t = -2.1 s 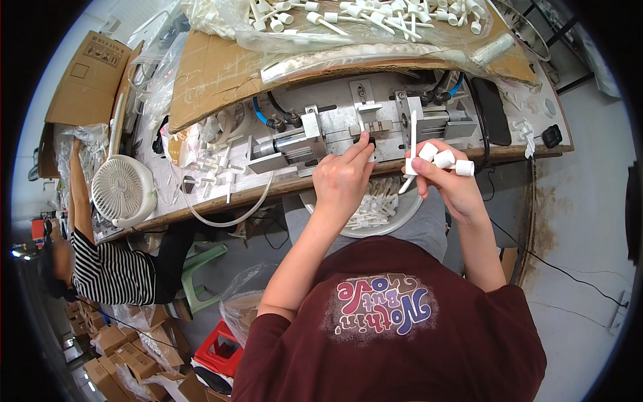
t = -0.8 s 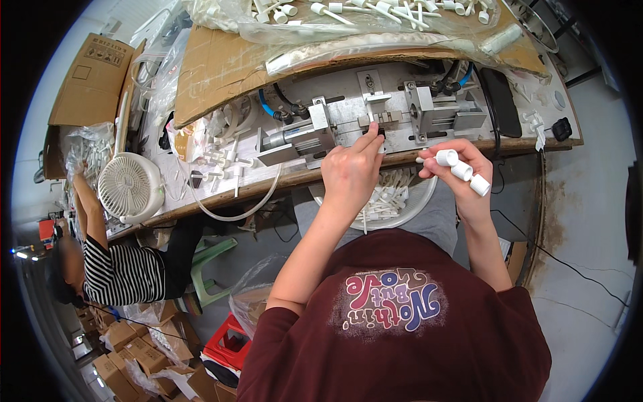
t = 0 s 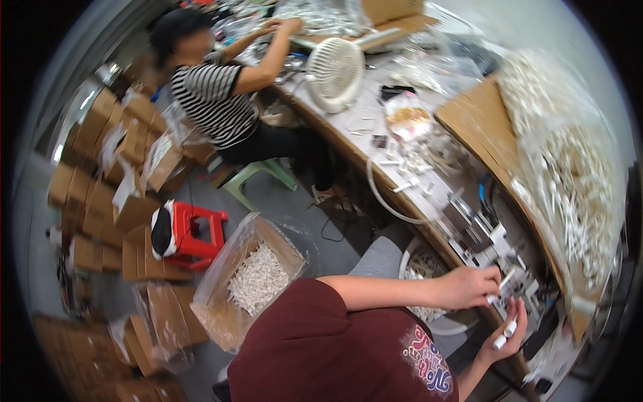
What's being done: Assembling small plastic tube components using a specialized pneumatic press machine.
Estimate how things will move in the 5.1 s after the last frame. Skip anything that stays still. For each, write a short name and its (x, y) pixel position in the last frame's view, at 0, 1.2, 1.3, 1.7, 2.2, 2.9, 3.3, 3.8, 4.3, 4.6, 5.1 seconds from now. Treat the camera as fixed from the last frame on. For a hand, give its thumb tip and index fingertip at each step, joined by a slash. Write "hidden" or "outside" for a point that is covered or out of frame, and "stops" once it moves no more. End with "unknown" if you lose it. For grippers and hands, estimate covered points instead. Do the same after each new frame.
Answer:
bunch of white plastic tubes: (505, 335) (489, 335) (489, 334) (483, 324) (504, 318) (499, 318) (499, 291) (502, 260) (491, 272) hidden hidden
white plastic tube: (501, 285) (508, 262) (508, 262) (502, 273) hidden hidden hidden hidden hidden hidden hidden
white plastic tube: hidden hidden hidden (491, 315) (502, 264) (503, 262) (465, 301) hidden hidden hidden hidden
left hand: (484, 305)/(493, 295) (481, 286)/(490, 279) (481, 285)/(490, 279) (481, 321)/(495, 309) (477, 285)/(489, 279) (478, 285)/(490, 279) (451, 314)/(467, 304) (442, 323)/(462, 312) (439, 318)/(454, 309) stops
right hand: (513, 313)/(521, 302) (492, 314)/(504, 310) (492, 315)/(503, 311) (490, 314)/(503, 303) (494, 310)/(523, 302) (483, 318)/(516, 315) (484, 300)/(498, 297) (478, 283)/(488, 278) (558, 229)/(568, 221) (564, 214)/(569, 202) (570, 205)/(575, 204)

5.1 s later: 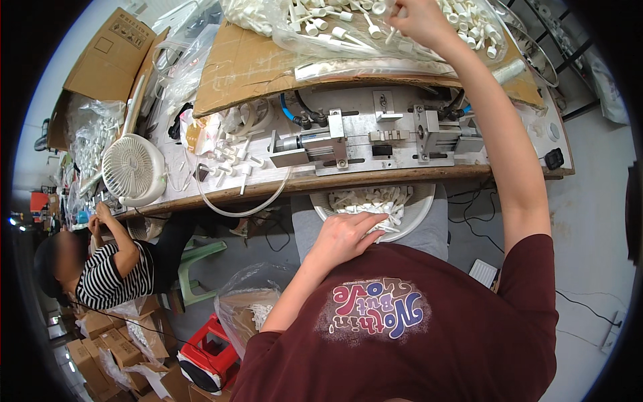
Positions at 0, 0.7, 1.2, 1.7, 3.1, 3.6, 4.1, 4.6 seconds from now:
bunch of white plastic tubes: (393, 25) (414, 125) (442, 144) (439, 154) (437, 157) (438, 160) (451, 167) (442, 189)
white plastic tube: hidden hidden hidden hidden (383, 140) (403, 156) (381, 130) (382, 135)
left hand: (381, 233)/(386, 217) (386, 178)/(388, 146) (385, 173)/(386, 158) (395, 178)/(394, 157) (411, 182)/(410, 162) (403, 184)/(407, 163) (385, 169)/(387, 155) (395, 181)/(395, 160)
right hand: (387, 19)/(393, 12) (409, 118)/(400, 112) (440, 136)/(436, 133) (439, 146)/(435, 144) (432, 149)/(422, 139) (430, 150)/(413, 146) (436, 158)/(428, 146) (426, 175)/(429, 164)

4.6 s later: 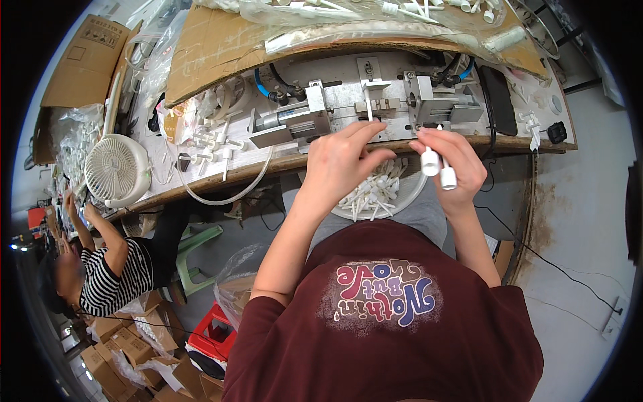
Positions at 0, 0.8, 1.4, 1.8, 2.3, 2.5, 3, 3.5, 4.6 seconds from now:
bunch of white plastic tubes: (438, 164) (422, 152) (399, 124) (370, 101) (369, 99) (369, 106) hidden hidden hidden
white plastic tube: (429, 157) (369, 99) (367, 100) (343, 137) (347, 155) (348, 164) (353, 197) (365, 199) hidden
left hand: (386, 155)/(384, 133) (375, 144)/(378, 126) (375, 145)/(375, 129) (348, 168)/(344, 147) (348, 190)/(344, 166) (348, 200)/(344, 176) (351, 210)/(351, 204) (349, 169)/(333, 201) (365, 196)/(361, 189)
right hand: (419, 148)/(422, 136) (401, 165)/(424, 122) (398, 151)/(402, 133) (375, 147)/(378, 136) (377, 137)/(379, 133) (376, 142)/(376, 124) (384, 174)/(371, 162) (370, 207)/(376, 193) (423, 75)/(426, 64)

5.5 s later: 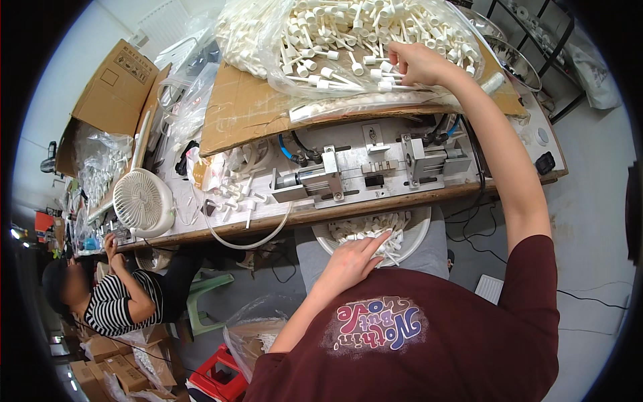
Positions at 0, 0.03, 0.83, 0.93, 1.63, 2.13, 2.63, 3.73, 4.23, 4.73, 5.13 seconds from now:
bunch of white plastic tubes: (390, 71) (390, 73) (393, 188) (394, 203) (424, 206) (418, 213) (412, 210) (394, 176) (371, 158) (371, 158) (377, 223)
white plastic tube: hidden hidden hidden hidden (371, 159) (371, 157) (378, 187) hidden hidden hidden hidden
white plastic tube: hidden hidden hidden hidden hidden (412, 219) (400, 214) (371, 159) hidden hidden hidden
left hand: (380, 260)/(387, 231) (381, 261)/(387, 233) (376, 212)/(375, 184) (381, 217)/(384, 193) (376, 197)/(378, 184) (377, 197)/(378, 184) (398, 236)/(399, 211) (380, 198)/(378, 185) (387, 258)/(389, 236) (366, 219)/(364, 208) (321, 91)/(330, 65)
right hand: (406, 81)/(397, 63) (407, 81)/(395, 62) (397, 183)/(389, 169) (395, 202)/(389, 186) (415, 200)/(411, 182) (420, 201)/(416, 187) (411, 199)/(412, 186) (399, 199)/(399, 183) (382, 197)/(377, 187) (382, 196)/(380, 190) (387, 241)/(382, 226)

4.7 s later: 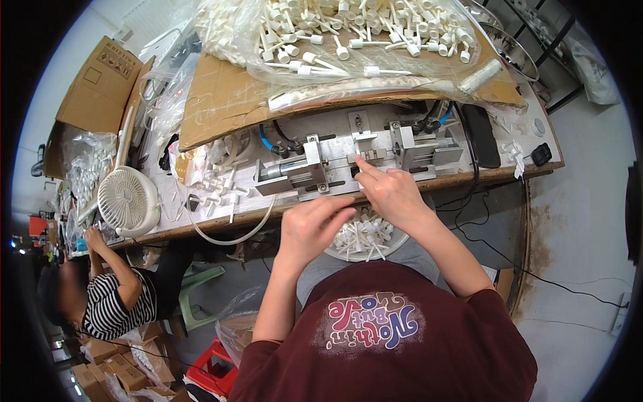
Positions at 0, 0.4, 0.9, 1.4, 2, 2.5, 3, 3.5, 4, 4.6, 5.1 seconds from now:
bunch of white plastic tubes: (357, 149) (365, 217) hidden hidden hidden hidden hidden hidden hidden hidden hidden
bunch of white plastic tubes: (313, 68) (313, 68) (345, 72) (345, 66) (366, 61) (367, 78) (352, 48) (340, 32) (360, 48) (366, 58) (352, 63)
left hand: (352, 214)/(350, 203) (300, 80)/(309, 51) (325, 71)/(327, 62) (340, 73)/(323, 54) (358, 54)/(372, 35) (365, 73)/(361, 63) (355, 52)/(356, 54) (339, 35)/(332, 39) (365, 57)/(349, 55) (348, 53)/(346, 48) (358, 59)/(344, 51)
right hand: (369, 189)/(367, 182) (375, 236)/(370, 220) (382, 254)/(377, 233) (382, 249)/(380, 232) (382, 247)/(380, 231) (380, 247)/(376, 232) (380, 247)/(378, 231) (380, 245)/(376, 229) (384, 246)/(381, 231) (394, 248)/(392, 230) (386, 247)/(384, 229)

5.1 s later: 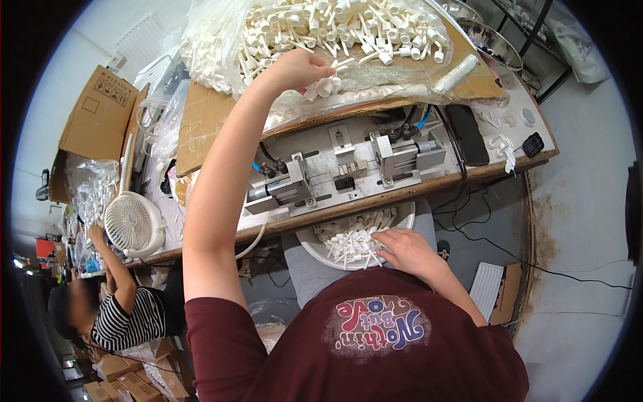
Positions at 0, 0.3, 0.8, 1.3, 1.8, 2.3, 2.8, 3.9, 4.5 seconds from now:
bunch of white plastic tubes: (330, 78) (330, 77) (304, 53) (323, 96) (336, 192) (309, 205) (306, 202) (320, 196) (321, 198)
white plastic tube: hidden hidden hidden hidden (365, 182) (341, 162) (342, 161) hidden hidden
left hand: (335, 75)/(323, 68) (320, 84)/(322, 70) (305, 67)/(298, 59) (315, 109)/(309, 98) (333, 197)/(336, 184) (290, 198)/(311, 181) (284, 203)/(300, 179) (331, 217)/(309, 183) (335, 222)/(326, 202)
right hand: (379, 254)/(376, 236) (376, 255)/(372, 237) (376, 253)/(371, 235) (361, 219)/(359, 194) (362, 210)/(358, 191) (361, 201)/(348, 187) (361, 198)/(350, 188) (357, 201)/(352, 189) (348, 196)/(347, 183)

